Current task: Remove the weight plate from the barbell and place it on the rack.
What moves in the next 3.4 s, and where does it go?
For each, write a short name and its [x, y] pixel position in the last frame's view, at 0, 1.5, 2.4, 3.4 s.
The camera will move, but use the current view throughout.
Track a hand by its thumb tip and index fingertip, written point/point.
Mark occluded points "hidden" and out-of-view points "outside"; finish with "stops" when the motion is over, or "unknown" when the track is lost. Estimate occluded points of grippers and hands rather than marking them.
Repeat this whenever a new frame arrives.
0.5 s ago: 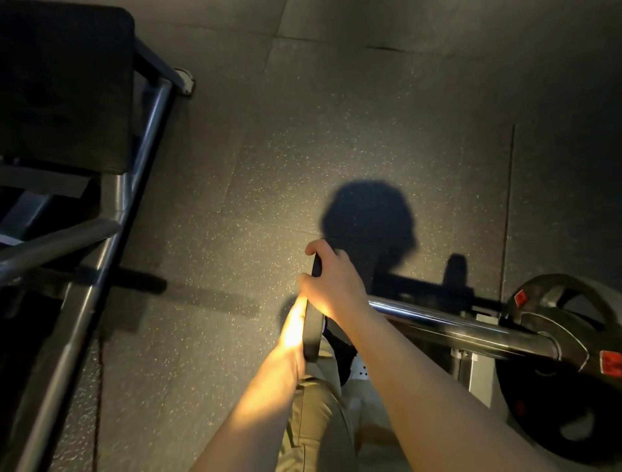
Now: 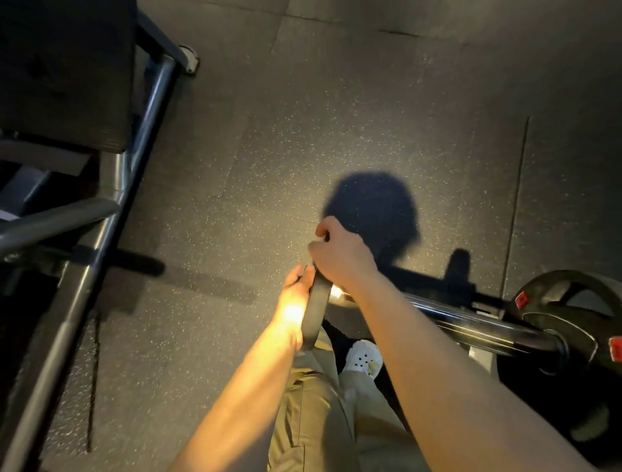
small black weight plate: [317, 295] [356, 298] [567, 363] [566, 346]
left hand: [314, 268]/[312, 270] [346, 287]/[355, 301] [596, 358]/[540, 357] [367, 267]/[361, 283]
right hand: [312, 241]/[315, 228] [348, 246]/[346, 249] [577, 330]/outside [561, 305]/outside

